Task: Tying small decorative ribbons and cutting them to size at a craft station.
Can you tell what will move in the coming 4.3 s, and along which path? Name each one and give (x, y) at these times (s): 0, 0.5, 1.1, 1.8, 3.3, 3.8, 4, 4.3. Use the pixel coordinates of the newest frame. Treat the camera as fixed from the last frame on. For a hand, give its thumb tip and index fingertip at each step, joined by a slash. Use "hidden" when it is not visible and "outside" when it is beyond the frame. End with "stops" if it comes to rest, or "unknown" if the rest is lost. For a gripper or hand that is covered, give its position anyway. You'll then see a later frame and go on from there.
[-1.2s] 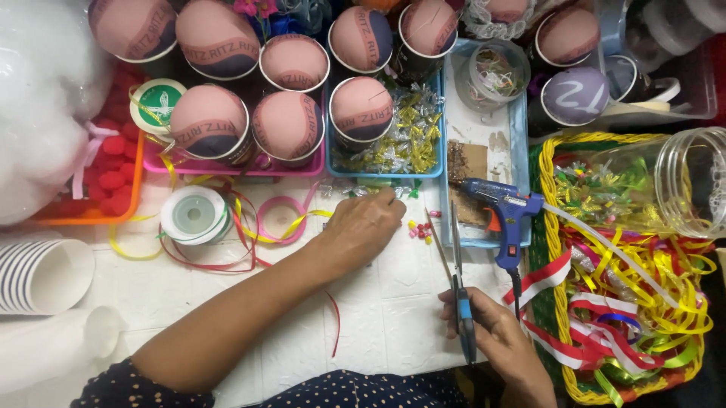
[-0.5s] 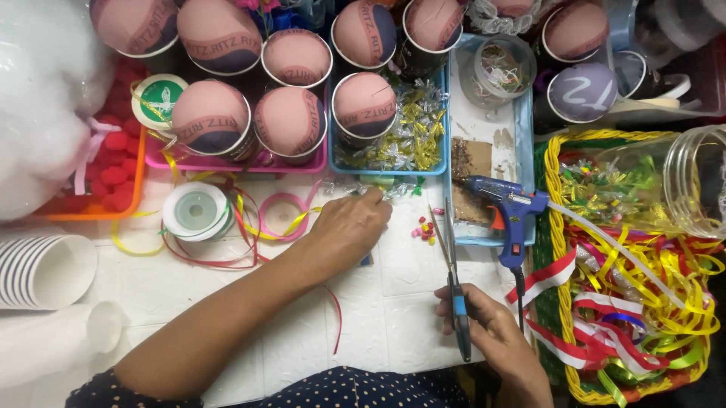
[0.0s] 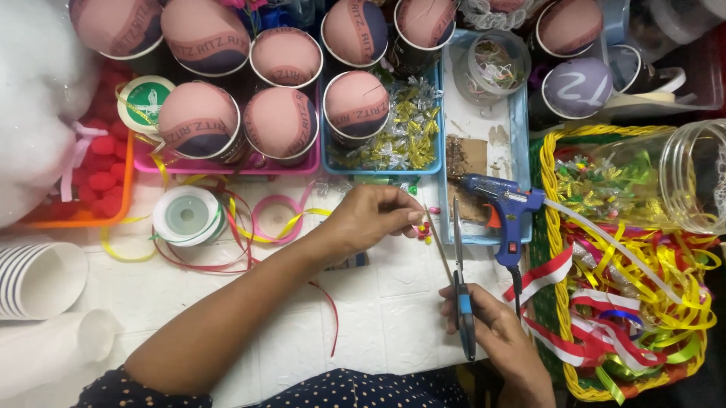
blue-handled scissors: (462, 283) (452, 282) (455, 281) (469, 265) (414, 142) stops
thin yellow ribbon: (297, 219) (297, 219) (297, 219) (297, 219) (331, 220) (328, 232) (326, 236) (324, 246)
left hand: (420, 215)/(422, 218) (411, 205)/(416, 206) (427, 229)/(446, 214) (384, 220)/(402, 209) (300, 214)/(309, 215) (305, 237)/(300, 242) (316, 259)/(308, 260) (302, 247)/(307, 244)
right hand: (462, 313)/(440, 296) (453, 312)/(434, 295) (457, 313)/(436, 295) (473, 292)/(458, 272) (447, 278)/(459, 271) (413, 269)/(419, 253) (389, 263)/(391, 248) (361, 258)/(352, 244)

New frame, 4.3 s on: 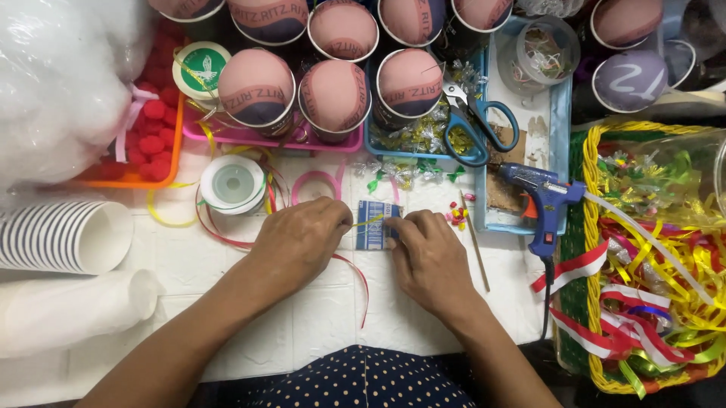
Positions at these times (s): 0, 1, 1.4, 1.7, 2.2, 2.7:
thin yellow ribbon: (363, 223) (351, 231) (367, 224) (381, 223) (438, 166) (380, 122)
left hand: (341, 223)/(346, 220) (329, 226)/(336, 211) (346, 219)/(347, 216) (363, 225)/(369, 222) (418, 173)/(426, 167) (407, 138)/(425, 116)
right hand: (397, 238)/(388, 224) (406, 260)/(396, 247) (416, 250)/(402, 242) (419, 251)/(407, 242) (480, 160)/(449, 149) (480, 66)/(452, 58)

